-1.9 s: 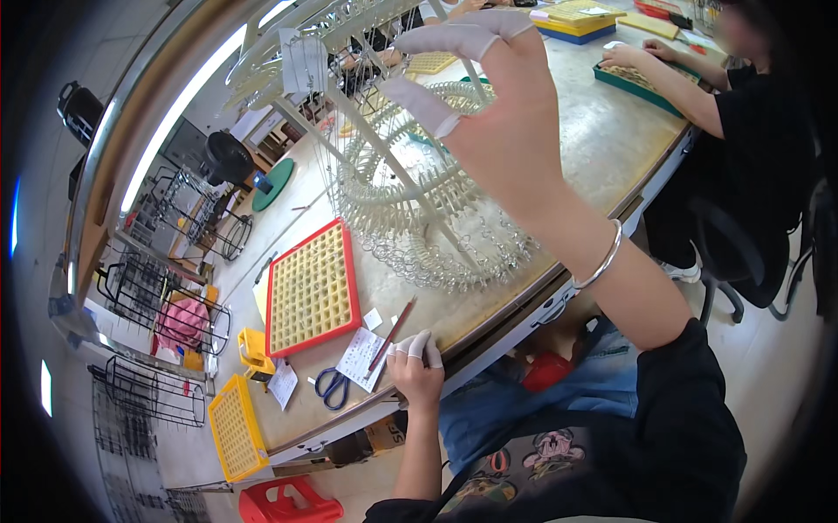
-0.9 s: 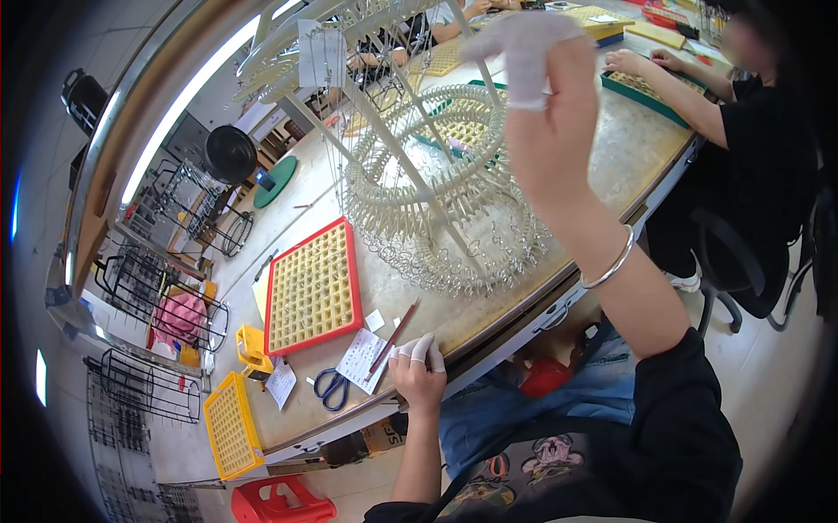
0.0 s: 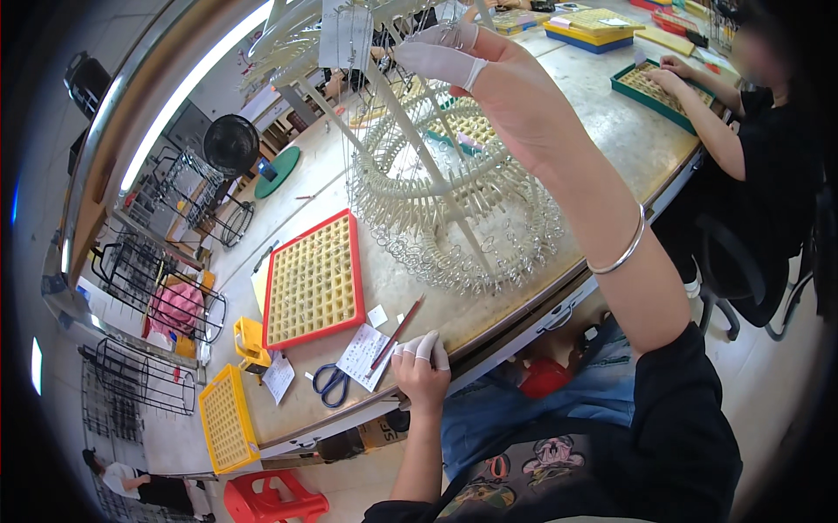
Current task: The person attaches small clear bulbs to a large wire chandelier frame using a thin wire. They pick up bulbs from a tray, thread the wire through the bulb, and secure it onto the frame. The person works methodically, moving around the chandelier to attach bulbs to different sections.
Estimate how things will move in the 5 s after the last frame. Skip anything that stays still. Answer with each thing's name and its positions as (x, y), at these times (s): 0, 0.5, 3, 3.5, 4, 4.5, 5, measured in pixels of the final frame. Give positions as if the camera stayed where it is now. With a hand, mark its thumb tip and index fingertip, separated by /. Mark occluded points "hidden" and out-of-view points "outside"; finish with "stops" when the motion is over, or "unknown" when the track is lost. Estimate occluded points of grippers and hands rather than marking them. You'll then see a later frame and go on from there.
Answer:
bunch of thin silver chains: (393, 59) (410, 64) (438, 46) (431, 43) (438, 46) (415, 60) (432, 42)
right hand: (413, 60)/(405, 52) (423, 68)/(407, 49) (484, 54)/(479, 46) (465, 46)/(458, 48) (467, 47)/(462, 45) (469, 108)/(470, 109) (464, 44)/(443, 42)

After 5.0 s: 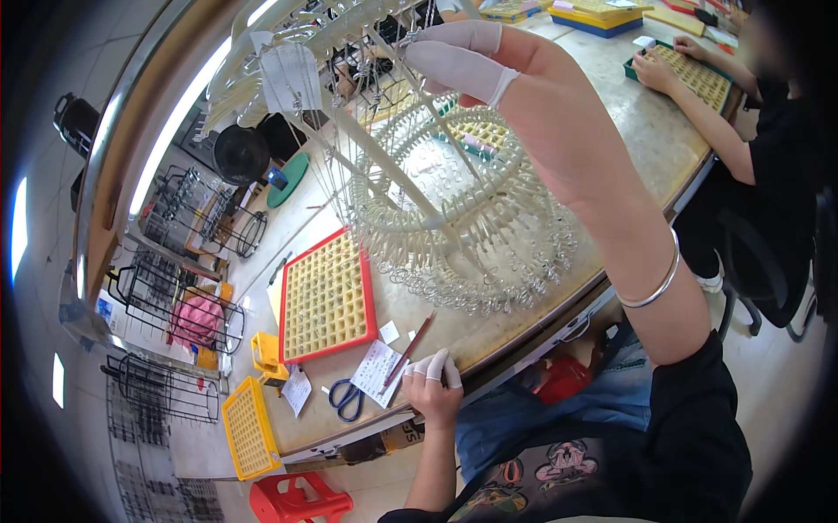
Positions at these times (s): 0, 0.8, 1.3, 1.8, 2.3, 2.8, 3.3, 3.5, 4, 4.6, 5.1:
bunch of thin silver chains: (395, 63) (374, 78) (348, 97) (360, 87) (371, 90) (351, 90) (383, 70) (383, 70) (428, 44) (431, 26) (425, 45)
right hand: (433, 61)/(413, 57) (398, 97)/(400, 75) (413, 103)/(432, 69) (403, 85)/(418, 67) (433, 85)/(446, 64) (380, 88)/(407, 75) (669, 190)/(641, 153) (659, 127)/(624, 82) (521, 7)/outside (480, 18)/(454, 9) (458, 23)/(433, 17)

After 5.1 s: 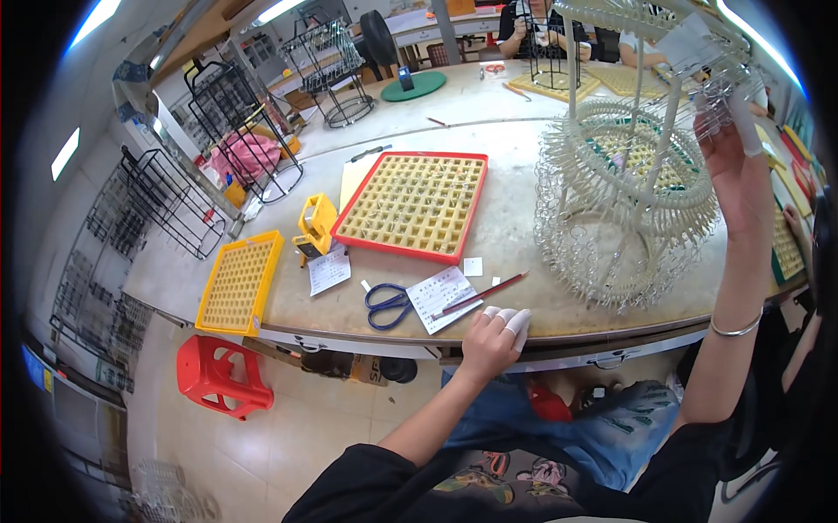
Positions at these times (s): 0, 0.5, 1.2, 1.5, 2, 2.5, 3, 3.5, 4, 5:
white tiered round frame with hooks: (628, 157) (628, 157) (628, 157) (635, 146) (629, 141) (638, 148) (636, 148) (627, 152) (629, 137) (626, 139)
bunch of thin silver chains: (717, 102) (714, 101) (696, 96) (683, 94) (675, 87) (705, 104) (706, 95) (700, 90) (672, 85) (655, 81)
left hand: (518, 324)/(524, 312) (518, 326)/(522, 315) (515, 322)/(520, 314) (513, 321)/(519, 314) (509, 317)/(517, 307) (516, 323)/(524, 307) (510, 320)/(517, 306) (508, 318)/(513, 305) (514, 239)/(517, 227) (650, 110)/(648, 85)
right hand: (737, 109)/(719, 87) (732, 104)/(716, 81) (661, 178)/(653, 153) (638, 214)/(633, 185) (622, 200)/(627, 172) (631, 198)/(634, 182) (629, 197)/(628, 179) (625, 197)/(636, 192) (616, 199)/(636, 189) (618, 199)/(630, 191)

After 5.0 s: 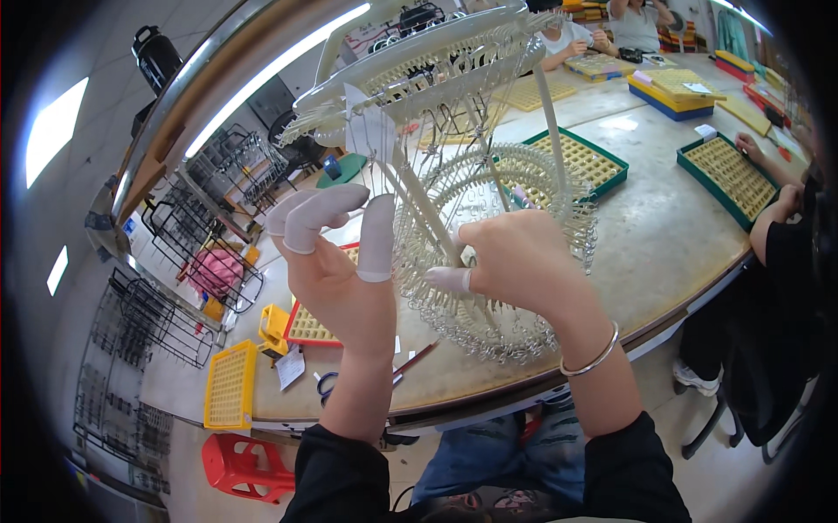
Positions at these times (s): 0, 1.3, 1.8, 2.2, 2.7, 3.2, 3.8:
white tiered round frame with hooks: (465, 196) (485, 182) (475, 179) (473, 183) (480, 187) (465, 201) (465, 201)
bunch of thin silver chains: (439, 137) (422, 156) (415, 158) (433, 144) (446, 144) (489, 136) (474, 159)
left hand: (388, 206)/(358, 195) (336, 213)/(318, 200) (299, 277)/(301, 263) (256, 302)/(268, 274) (209, 322)/(214, 297) (365, 212)/(359, 197) (391, 215)/(400, 197)
right hand: (437, 279)/(472, 255) (436, 283)/(469, 266) (437, 286)/(471, 268) (441, 285)/(478, 263) (437, 288)/(481, 260) (479, 259)/(466, 186) (476, 173)/(475, 138)

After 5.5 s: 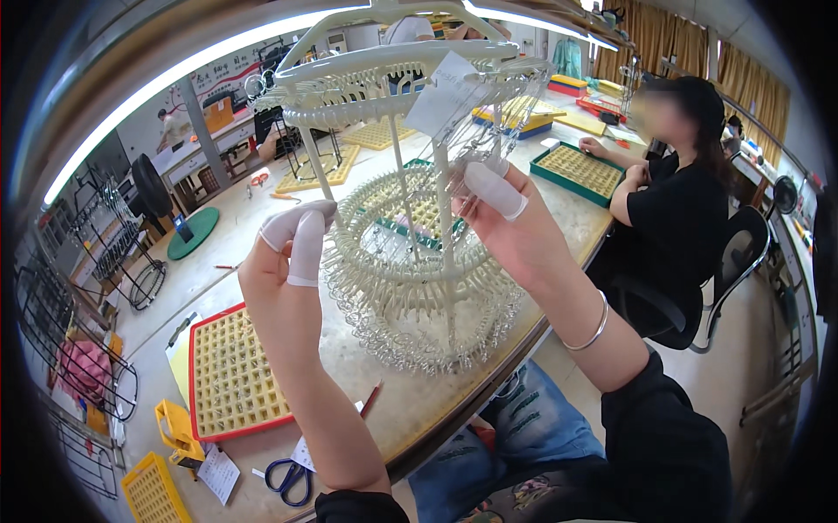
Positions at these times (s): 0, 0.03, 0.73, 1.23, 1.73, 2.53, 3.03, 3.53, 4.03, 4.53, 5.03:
bunch of thin silver chains: (474, 150) (475, 151) (487, 148) (496, 137) (506, 124) (508, 125) (503, 124) (499, 126) (498, 137) (488, 144) (488, 132)
left hand: (313, 220)/(323, 210) (312, 220)/(321, 210) (319, 216)/(325, 207) (342, 212)/(346, 204) (349, 211)/(351, 204) (356, 211)/(358, 205) (353, 210)/(355, 201) (385, 226)/(379, 208) (409, 229)/(396, 207) (409, 235)/(399, 212) (392, 234)/(380, 200)
right hand: (487, 168)/(459, 152) (490, 167)/(462, 152) (522, 175)/(487, 154) (473, 269)/(474, 245) (467, 273)/(468, 251) (466, 273)/(470, 251) (464, 274)/(469, 250) (465, 275)/(465, 251) (552, 131)/(495, 117) (533, 146)/(496, 122) (543, 139)/(495, 102)

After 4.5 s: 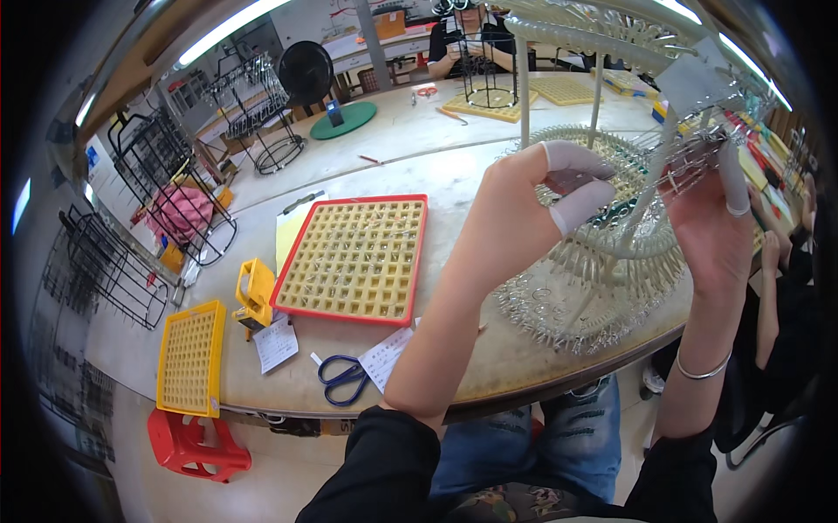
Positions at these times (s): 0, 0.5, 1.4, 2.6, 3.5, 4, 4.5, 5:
bunch of thin silver chains: (700, 146) (703, 134) (686, 139) (691, 143) (685, 140) (688, 137) (673, 127) (673, 127)
left hand: (603, 198)/(599, 170) (587, 189)/(584, 150) (567, 182)/(561, 147) (564, 180)/(564, 148) (522, 146)/(524, 132) (520, 144)/(524, 133) (483, 123)/(490, 107) (420, 110)/(423, 87)
right hand: (737, 171)/(712, 129) (750, 171)/(714, 110) (697, 154)/(670, 118) (697, 163)/(673, 127) (728, 157)/(699, 140) (728, 163)/(703, 144) (664, 220)/(657, 200) (628, 268)/(629, 237)

